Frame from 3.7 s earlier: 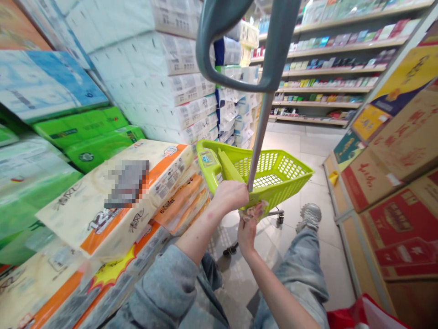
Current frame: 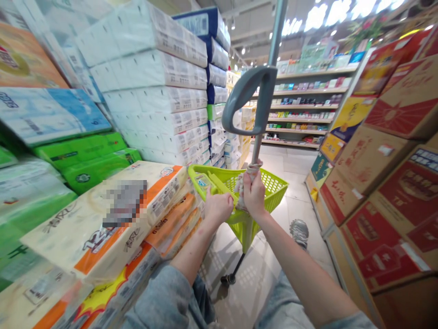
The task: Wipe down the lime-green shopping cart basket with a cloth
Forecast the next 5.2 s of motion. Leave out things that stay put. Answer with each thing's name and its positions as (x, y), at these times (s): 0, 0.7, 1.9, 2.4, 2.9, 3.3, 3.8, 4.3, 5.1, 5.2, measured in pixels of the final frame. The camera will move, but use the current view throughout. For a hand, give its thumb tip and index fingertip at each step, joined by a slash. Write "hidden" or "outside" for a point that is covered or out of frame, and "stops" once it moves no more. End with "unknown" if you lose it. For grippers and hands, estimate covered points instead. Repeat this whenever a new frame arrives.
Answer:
pale patterned cloth: (246, 181) (244, 187) (251, 175) (247, 203) (246, 185) (245, 193) (246, 193) (245, 208) (244, 206) (245, 204)
right hand: (246, 174)/(246, 176) (245, 175)/(247, 170) (249, 147)/(249, 159) (236, 192)/(240, 199) (244, 159)/(243, 161) (242, 178)/(241, 180) (244, 167)/(242, 173) (240, 185)/(239, 190) (241, 179)/(240, 185) (242, 177)/(240, 183)

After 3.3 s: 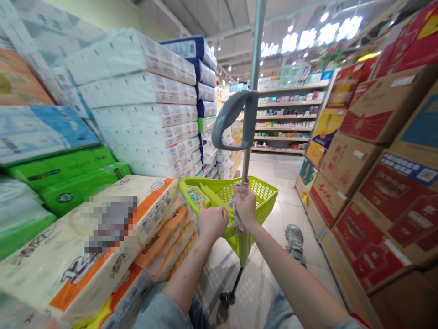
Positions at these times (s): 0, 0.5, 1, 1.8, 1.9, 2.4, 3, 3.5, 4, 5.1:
pale patterned cloth: (237, 204) (238, 204) (238, 219) (237, 218) (238, 215) (239, 218) (243, 212) (240, 219) (240, 219) (243, 239)
left hand: (225, 209)/(224, 217) (225, 210)/(224, 218) (226, 209)/(224, 218) (225, 210)/(224, 219) (225, 210)/(224, 219) (226, 211)/(225, 220) (229, 213)/(230, 220) (224, 211)/(226, 207) (223, 212)/(226, 203) (220, 202)/(221, 211)
right hand: (234, 189)/(233, 191) (235, 179)/(233, 185) (232, 196)/(232, 201) (233, 190)/(232, 196) (233, 188)/(232, 194) (235, 203)/(234, 205) (239, 187)/(238, 190) (235, 196)/(235, 200) (236, 205)/(236, 206) (231, 243)/(233, 221)

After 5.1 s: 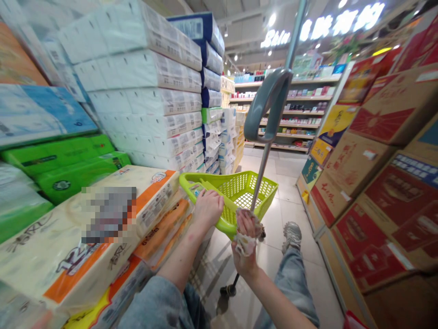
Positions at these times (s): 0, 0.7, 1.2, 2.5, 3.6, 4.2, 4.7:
pale patterned cloth: (247, 236) (254, 223) (254, 215) (273, 215) (275, 217) (281, 218) (283, 221)
left hand: (223, 197)/(223, 206) (230, 195)/(229, 202) (233, 197)/(232, 204) (228, 197)/(226, 200) (234, 201)/(232, 196) (235, 200)/(232, 203) (236, 201)/(233, 203)
right hand: (234, 240)/(236, 217) (242, 228)/(241, 217) (238, 211)/(241, 217) (252, 209)/(255, 215) (252, 213)/(254, 211) (252, 206)/(255, 214) (244, 199)/(249, 212)

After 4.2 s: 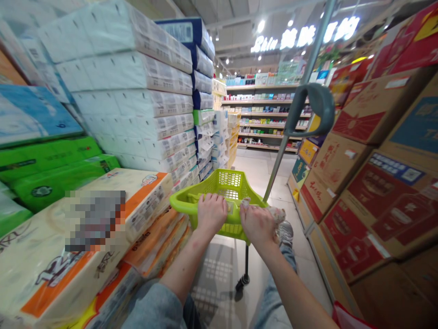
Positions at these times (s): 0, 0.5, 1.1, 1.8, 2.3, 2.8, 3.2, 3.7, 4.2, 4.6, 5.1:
left hand: (226, 200)/(224, 204) (227, 201)/(225, 203) (226, 201)/(225, 197) (230, 207)/(229, 211) (223, 201)/(220, 194) (223, 202)/(222, 201) (223, 201)/(222, 200) (223, 202)/(222, 201) stops
right hand: (243, 206)/(247, 213) (235, 199)/(241, 211) (229, 201)/(233, 205) (235, 198)/(238, 205) (236, 199)/(238, 204) (234, 203)/(231, 198) (237, 202)/(239, 194) unknown

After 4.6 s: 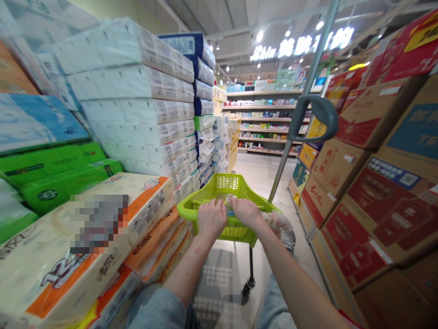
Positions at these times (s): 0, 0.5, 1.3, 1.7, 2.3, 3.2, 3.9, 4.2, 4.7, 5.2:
pale patterned cloth: (274, 222) (277, 224) (270, 224) (269, 222) (272, 221) (268, 221) (264, 218) (266, 218) (260, 218) (261, 215)
right hand: (231, 200)/(232, 206) (227, 202)/(231, 208) (225, 203)/(225, 204) (223, 203)/(226, 207) (225, 196)/(229, 205) (225, 202)/(223, 200) (235, 214)/(236, 200) (233, 212)/(231, 203) (229, 197)/(231, 204) (235, 195)/(238, 203)

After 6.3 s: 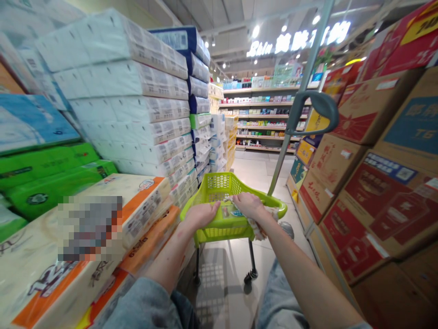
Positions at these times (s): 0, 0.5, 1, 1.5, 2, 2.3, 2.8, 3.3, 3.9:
left hand: (220, 202)/(211, 216) (220, 201)/(212, 219) (225, 204)/(219, 224) (227, 205)/(221, 220) (226, 207)/(221, 220) (220, 209)/(213, 219) stops
right hand: (234, 195)/(238, 204) (230, 198)/(234, 207) (231, 200)/(235, 207) (226, 200)/(231, 206) (226, 199)/(231, 208) (225, 199)/(230, 208) (224, 203)/(228, 211) (224, 201)/(227, 210) (227, 205)/(231, 213)

